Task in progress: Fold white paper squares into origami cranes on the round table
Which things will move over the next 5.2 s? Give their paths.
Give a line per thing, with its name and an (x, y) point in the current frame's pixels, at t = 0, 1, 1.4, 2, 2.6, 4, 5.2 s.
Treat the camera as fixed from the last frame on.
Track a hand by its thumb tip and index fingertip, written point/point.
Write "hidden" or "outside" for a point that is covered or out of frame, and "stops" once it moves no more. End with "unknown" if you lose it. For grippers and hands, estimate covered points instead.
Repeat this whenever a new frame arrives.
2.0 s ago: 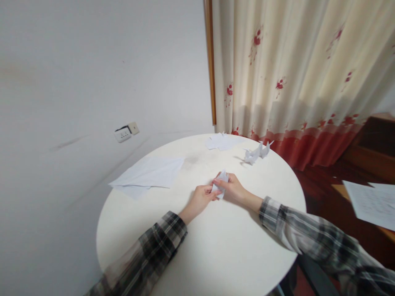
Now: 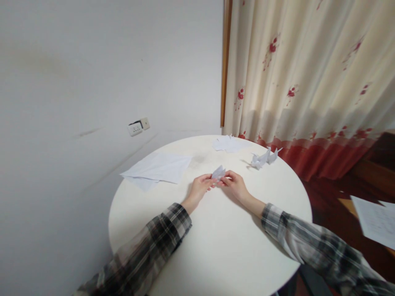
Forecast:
white origami paper crane: (218, 173) (217, 175) (216, 175) (215, 178) (215, 181) stops
left hand: (218, 179)/(216, 179) (217, 179)/(215, 181) (216, 180)/(212, 183) (216, 184)/(212, 176) (211, 180)/(212, 179) (212, 180)/(216, 177) (213, 184)/(211, 186)

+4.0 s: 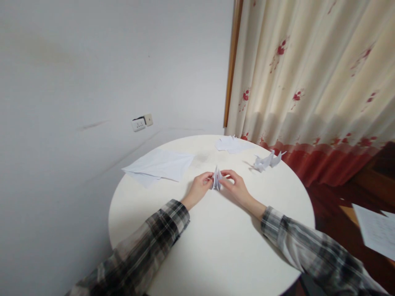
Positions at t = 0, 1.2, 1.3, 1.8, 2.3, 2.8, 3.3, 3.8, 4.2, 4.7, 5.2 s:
white origami paper crane: (217, 181) (218, 182) (217, 183) (217, 183) (218, 183) (219, 178) (221, 185) (220, 187) (219, 186) (226, 187) (229, 189)
left hand: (213, 179)/(218, 177) (214, 184)/(212, 185) (214, 183)/(211, 185) (212, 185)/(213, 184) (215, 185)/(214, 183) (214, 181)/(215, 178) (217, 185)/(215, 185) (216, 188)/(213, 187) (217, 187)/(215, 185) (223, 187)/(222, 187) (222, 181)/(223, 185)
right hand: (221, 180)/(220, 174) (224, 183)/(224, 185) (224, 183)/(224, 184) (225, 187)/(226, 187) (225, 185)/(227, 185) (229, 180)/(229, 179) (225, 184)/(227, 183) (225, 187)/(228, 187) (225, 187)/(227, 186) (227, 181)/(226, 181) (228, 183)/(227, 184)

